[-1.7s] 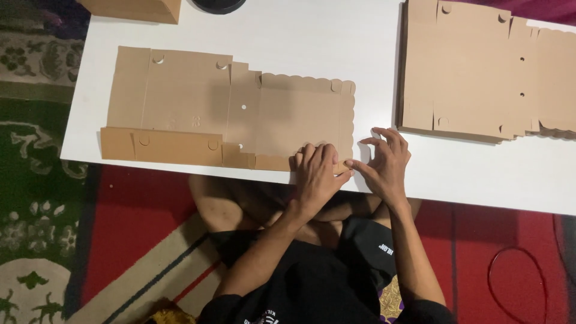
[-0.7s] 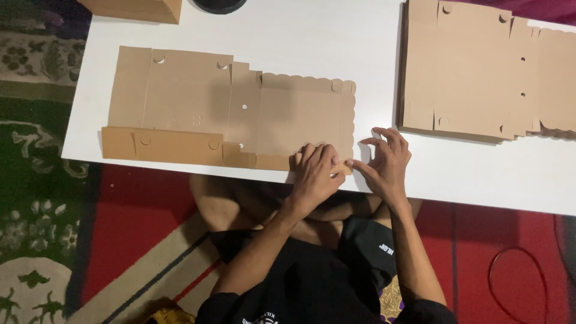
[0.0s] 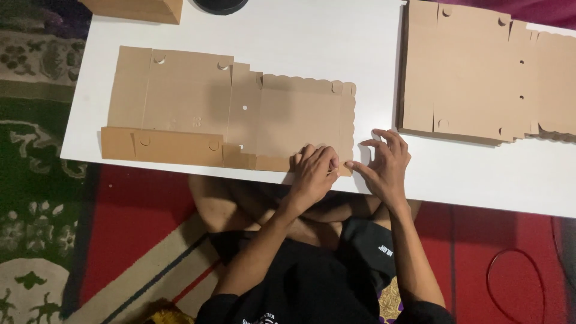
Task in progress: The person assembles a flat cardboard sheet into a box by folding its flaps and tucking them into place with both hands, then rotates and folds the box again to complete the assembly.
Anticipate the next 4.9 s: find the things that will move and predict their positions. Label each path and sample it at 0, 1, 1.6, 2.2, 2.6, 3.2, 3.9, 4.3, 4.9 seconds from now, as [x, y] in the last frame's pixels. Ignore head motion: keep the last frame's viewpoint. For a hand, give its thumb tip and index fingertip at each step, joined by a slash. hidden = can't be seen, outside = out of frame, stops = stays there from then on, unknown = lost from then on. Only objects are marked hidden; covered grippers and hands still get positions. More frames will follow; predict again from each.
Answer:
left hand: [337, 173]/[334, 166] [352, 167]/[336, 165] [340, 172]/[335, 165] [340, 174]/[335, 164] [350, 169]/[335, 163] [347, 174]/[336, 165] [345, 171]/[336, 162] [336, 173]/[334, 163] [335, 172]/[335, 164]

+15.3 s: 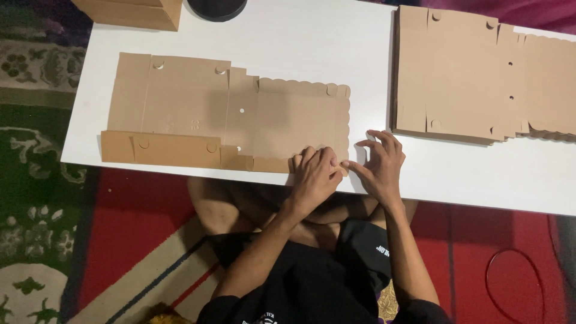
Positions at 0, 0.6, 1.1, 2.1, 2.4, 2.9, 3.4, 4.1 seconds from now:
left hand: [340, 172]/[333, 164] [344, 174]/[335, 164] [331, 172]/[336, 163] [323, 173]/[338, 160] stops
right hand: [340, 160]/[356, 144] [340, 159]/[355, 144] [342, 159]/[356, 144] [341, 173]/[350, 146] [334, 176]/[351, 141] [332, 175]/[354, 138] [335, 175]/[354, 138] [343, 175]/[355, 142]

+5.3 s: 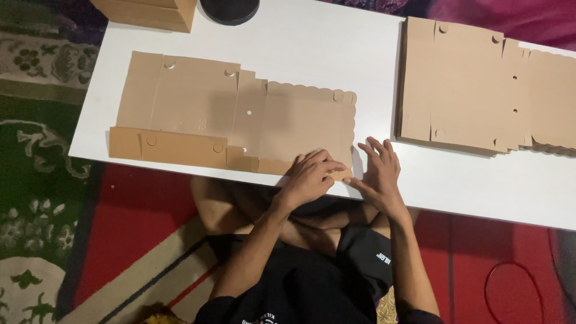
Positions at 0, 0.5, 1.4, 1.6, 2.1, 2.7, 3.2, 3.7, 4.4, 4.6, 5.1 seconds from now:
flat brown die-cut cardboard box blank: [236, 117] [235, 116] [235, 116] [236, 117] [236, 118] [233, 115] [227, 117] [255, 139] [358, 94] [362, 70] [347, 69]
left hand: [329, 179]/[344, 169] [328, 180]/[343, 169] [345, 178]/[340, 164] [337, 180]/[338, 165] [336, 174]/[337, 167] [299, 176]/[300, 170] [158, 146]/[125, 139] [192, 165]/[141, 165] [296, 53]/[305, 28] [317, 13]/[311, 19] [314, 100]/[318, 74]
right hand: [341, 181]/[358, 145] [347, 179]/[360, 148] [347, 165]/[363, 146] [347, 165]/[362, 147] [348, 164]/[362, 148] [353, 150]/[363, 134] [304, 101]/[311, 84] [349, 129]/[352, 125] [413, 150]/[417, 152] [390, 140]/[396, 139] [360, 152]/[379, 126]

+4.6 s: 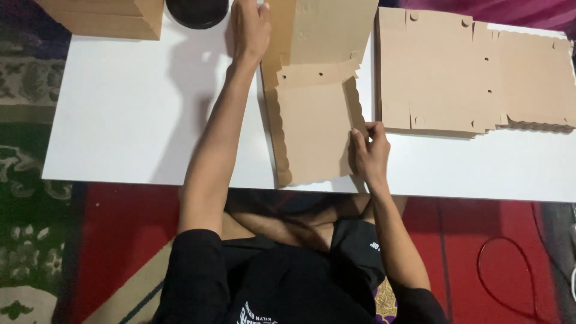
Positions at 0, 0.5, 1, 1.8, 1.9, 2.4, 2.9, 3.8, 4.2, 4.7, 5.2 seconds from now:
flat brown die-cut cardboard box blank: [315, 63] [299, 64] [286, 79] [286, 80] [286, 80] [284, 80] [284, 70] stops
left hand: [264, 6]/[260, 13] [274, 98]/[273, 70] [246, 159]/[248, 145] [243, 157]/[238, 160] [243, 155]/[235, 157] [240, 154]/[237, 152] [235, 162]/[239, 154] stops
right hand: [356, 132]/[361, 129] [324, 147]/[341, 118] [317, 184]/[321, 154] [322, 161]/[324, 163] [321, 159]/[325, 159] [260, 163]/[268, 156] [245, 164]/[259, 149] [302, 168]/[318, 156] [320, 165]/[332, 161] [252, 163]/[257, 158] [243, 161]/[251, 153]

